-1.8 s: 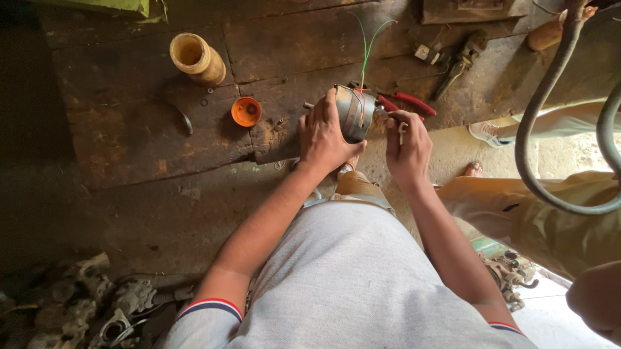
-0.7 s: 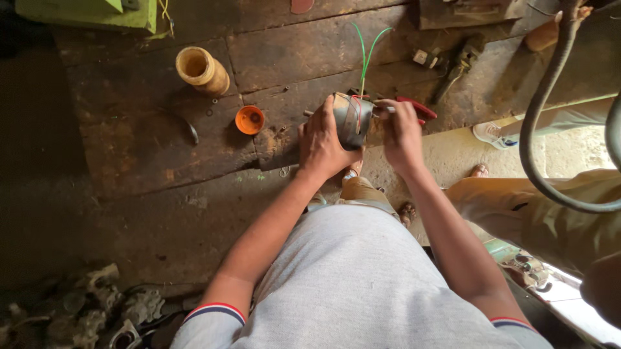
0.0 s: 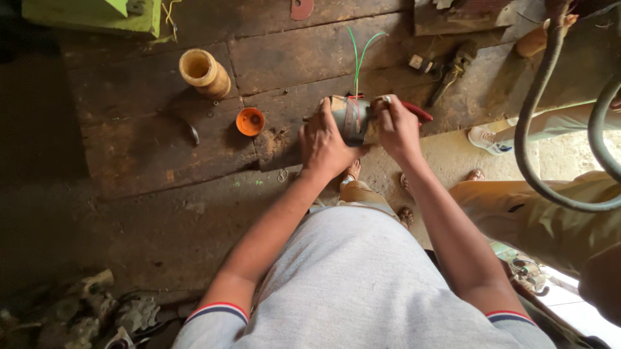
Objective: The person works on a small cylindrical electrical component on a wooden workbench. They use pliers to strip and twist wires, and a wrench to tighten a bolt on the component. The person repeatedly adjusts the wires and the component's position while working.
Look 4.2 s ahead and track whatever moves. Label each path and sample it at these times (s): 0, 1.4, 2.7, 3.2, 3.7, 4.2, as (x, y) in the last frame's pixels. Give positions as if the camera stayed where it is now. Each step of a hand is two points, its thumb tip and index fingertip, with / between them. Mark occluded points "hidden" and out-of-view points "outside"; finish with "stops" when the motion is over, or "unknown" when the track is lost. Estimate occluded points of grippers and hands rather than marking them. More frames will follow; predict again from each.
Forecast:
small silver wrench: (381, 101) (385, 99) (382, 118) (372, 135) (381, 134) (387, 116)
left hand: (372, 149)/(323, 97) (367, 146)/(328, 98) (364, 148)/(337, 100) (367, 141)/(335, 96) stops
right hand: (382, 102)/(380, 98) (384, 92)/(391, 82) (388, 111)/(388, 107) (374, 148)/(379, 145) (376, 148)/(381, 134) (386, 113)/(390, 110)

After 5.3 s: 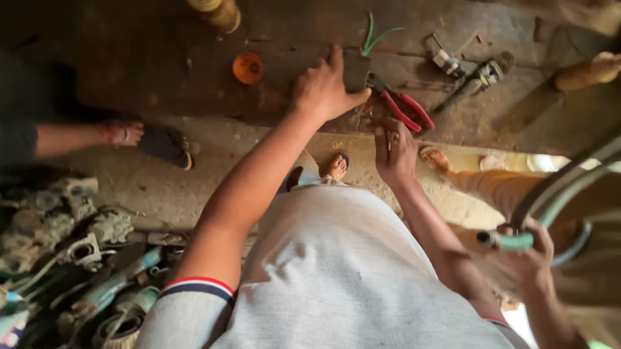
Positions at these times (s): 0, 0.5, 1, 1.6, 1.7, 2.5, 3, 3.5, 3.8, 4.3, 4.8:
small silver wrench: (390, 134) (370, 127) (369, 126) (380, 91) (376, 93) (363, 127) (368, 92) (361, 123) (357, 121) (375, 94) (383, 83)
left hand: (367, 95)/(330, 40) (366, 95)/(331, 43) (369, 94)/(333, 46) (372, 96)/(336, 42) (372, 97)/(337, 43) (369, 96)/(343, 45) (364, 94)/(341, 47) (367, 83)/(343, 48) (366, 82)/(343, 48) (367, 86)/(343, 45) (368, 93)/(342, 42)
right hand: (381, 129)/(382, 120) (368, 138)/(369, 126) (366, 130)/(367, 120) (373, 93)/(377, 81) (372, 95)/(375, 87) (372, 128)/(369, 132) (373, 90)/(376, 86) (359, 146)/(362, 135) (356, 128)/(356, 120) (388, 74)/(382, 92) (390, 71)/(376, 92)

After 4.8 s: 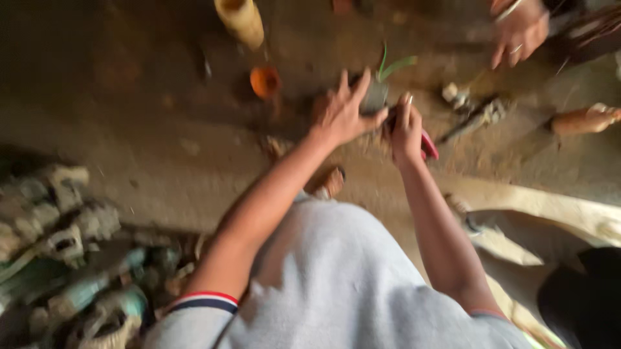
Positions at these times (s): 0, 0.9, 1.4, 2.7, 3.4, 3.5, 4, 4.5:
gray cylindrical motor with green wires: (370, 97) (362, 109) (362, 110) (370, 105) stops
small silver wrench: (400, 106) (380, 105) (384, 112) (412, 145) (380, 147) stops
left hand: (387, 114)/(368, 62) (334, 91)/(335, 90) (334, 88)/(335, 88) (363, 142)/(380, 73) (362, 137)/(379, 73) (361, 138)/(378, 75) (356, 135)/(378, 74) (356, 133)/(381, 77)
right hand: (408, 96)/(392, 114) (382, 107)/(390, 99) (385, 115)/(392, 104) (422, 133)/(414, 136) (375, 155)/(383, 147) (377, 155)/(384, 145) stops

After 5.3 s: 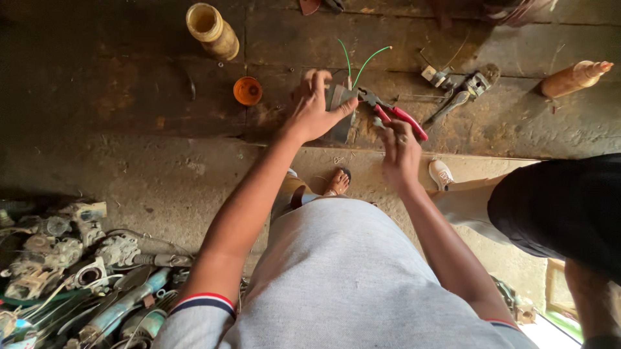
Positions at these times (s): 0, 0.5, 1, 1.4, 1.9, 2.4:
small silver wrench: (390, 131) (371, 121) (369, 107) (374, 102) (368, 105) (375, 97)
right hand: (390, 130)/(389, 124) (366, 118)/(368, 111) (363, 105)/(364, 98) (368, 102)/(369, 97) (362, 106)/(364, 101) (370, 92)/(370, 95)

